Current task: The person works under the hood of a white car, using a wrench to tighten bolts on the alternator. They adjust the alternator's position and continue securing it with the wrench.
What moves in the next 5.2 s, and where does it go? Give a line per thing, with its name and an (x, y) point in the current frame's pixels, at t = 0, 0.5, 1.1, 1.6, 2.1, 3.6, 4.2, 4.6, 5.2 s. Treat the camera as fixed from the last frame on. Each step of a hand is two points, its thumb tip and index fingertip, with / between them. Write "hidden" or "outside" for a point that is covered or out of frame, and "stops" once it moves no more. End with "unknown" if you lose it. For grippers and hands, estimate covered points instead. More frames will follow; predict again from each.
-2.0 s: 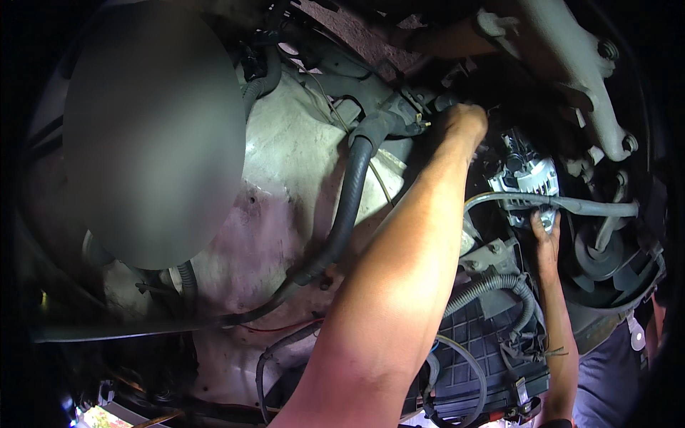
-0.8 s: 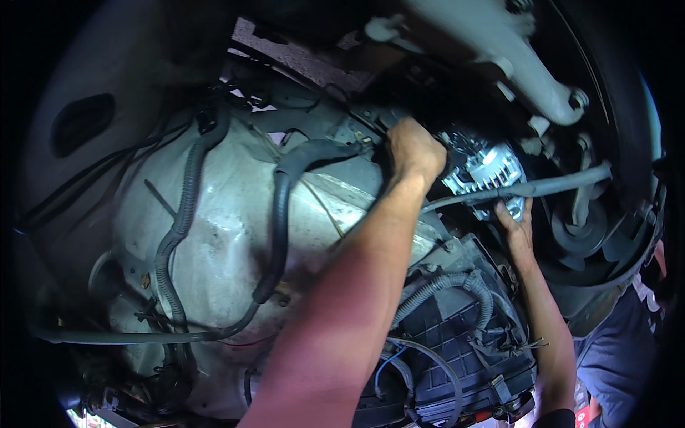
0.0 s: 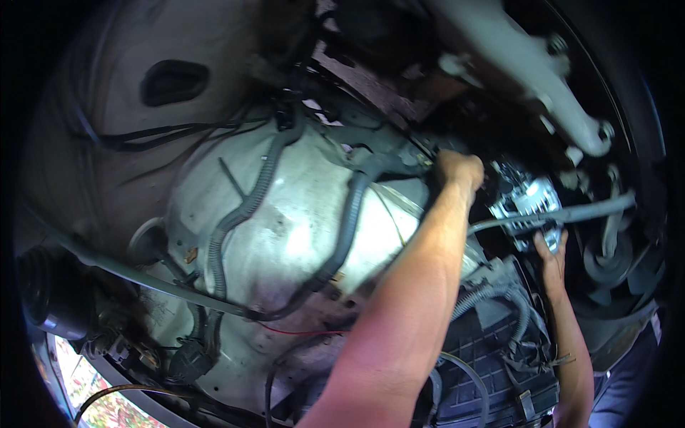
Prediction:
left hand: (474, 159)/(472, 162) (477, 154)/(475, 161) (471, 162)/(473, 168) (481, 185)/(480, 186) (472, 173)/(463, 166) (476, 180)/(477, 170) (483, 187)/(481, 189) (475, 172)/(485, 178) (470, 153)/(475, 157)

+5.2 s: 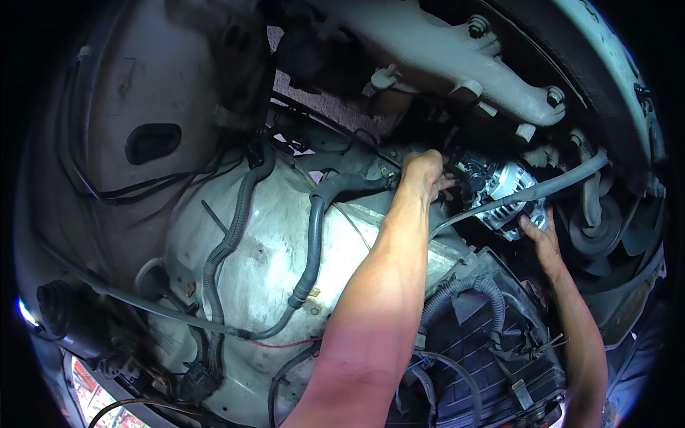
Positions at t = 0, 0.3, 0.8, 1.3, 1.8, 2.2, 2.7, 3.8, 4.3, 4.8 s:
left hand: (440, 155)/(446, 157) (434, 150)/(440, 151) (423, 143)/(429, 148) (432, 144)/(437, 150) (443, 149)/(447, 156) (449, 149)/(450, 158) (445, 156)/(448, 165) (452, 174)/(457, 183) (440, 182)/(443, 190) (449, 181)/(450, 186)
right hand: (522, 218)/(540, 198) (521, 216)/(535, 200) (511, 216)/(526, 197) (516, 218)/(536, 203) (534, 222)/(542, 198) (536, 227)/(532, 204) (538, 224)/(530, 207) (528, 228)/(532, 206) (521, 228)/(526, 201) (533, 226)/(529, 200)

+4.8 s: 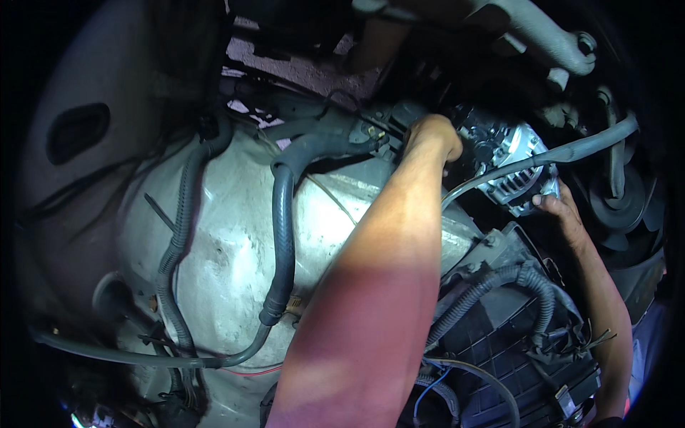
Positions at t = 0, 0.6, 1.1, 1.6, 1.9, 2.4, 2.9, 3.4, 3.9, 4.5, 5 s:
silver alternator: (512, 165) (517, 162) (514, 171) (502, 170) (501, 171) (499, 169) (498, 172) (499, 174) (501, 174) stops
left hand: (441, 151)/(442, 157) (448, 140)/(447, 135) (455, 164)/(453, 161) (437, 156)/(429, 150) (432, 154)/(427, 151) (404, 98)/(389, 99) unknown
right hand: (543, 200)/(532, 171) (551, 189)/(538, 185) (544, 203)/(530, 179) (533, 203)/(523, 179) (532, 202)/(523, 176) (531, 201)/(523, 172) (532, 204)/(531, 174) (531, 207)/(528, 183) (534, 208)/(527, 182) stops

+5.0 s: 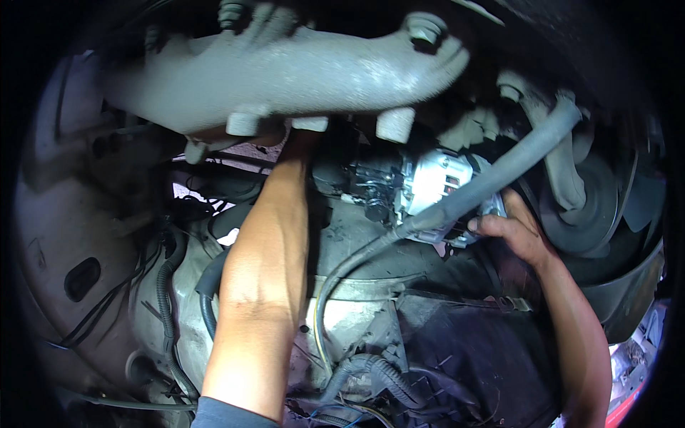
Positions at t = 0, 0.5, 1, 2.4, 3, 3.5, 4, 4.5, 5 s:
silver alternator: (437, 195) (449, 192) (461, 189) (485, 184) (488, 184) (478, 193) (473, 188) (475, 185) (470, 191)
right hand: (478, 227)/(476, 189) (491, 224)/(484, 200) (501, 219)/(494, 208) (523, 222)/(520, 199) (516, 218)/(514, 194) (510, 224)/(509, 195) (506, 224)/(504, 189) (506, 222)/(505, 191) (503, 223)/(501, 195)

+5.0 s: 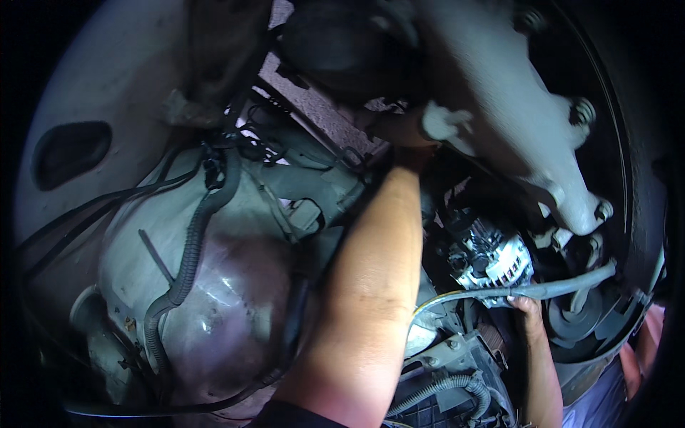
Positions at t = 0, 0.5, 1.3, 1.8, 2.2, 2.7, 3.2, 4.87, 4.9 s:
silver alternator: (493, 264) (491, 260) (490, 261) (487, 258) (488, 253) (498, 248) (500, 253) stops
left hand: (443, 126)/(431, 109) (427, 122)/(414, 105) (424, 127)/(412, 112) (427, 131)/(416, 117) (422, 186)/(416, 180) (424, 188)/(417, 180) (438, 182)/(429, 163) (469, 213)/(444, 196) (472, 214)/(446, 197)
right hand: (511, 300)/(512, 277) (511, 301)/(504, 281) (511, 297)/(507, 272) (510, 296)/(506, 267) (513, 286)/(507, 268) (524, 280)/(515, 269) (524, 286)/(514, 269) (520, 291)/(509, 271) (520, 290)/(509, 269)

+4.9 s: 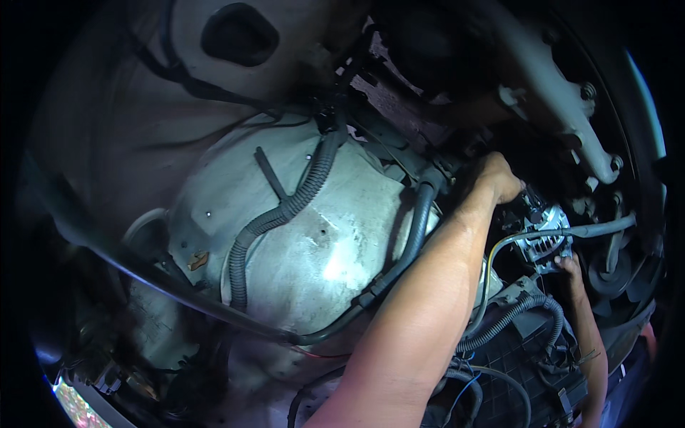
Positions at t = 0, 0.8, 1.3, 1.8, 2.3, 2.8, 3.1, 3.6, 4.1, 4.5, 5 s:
left hand: (522, 185)/(499, 174) (522, 192)/(499, 184) (516, 190)/(489, 183) (517, 189)/(490, 183) (518, 190)/(489, 181) (524, 191)/(493, 181) (523, 190)/(494, 181) (522, 190)/(494, 179) (497, 192)/(493, 191) (498, 205)/(502, 204) (499, 205)/(494, 199)

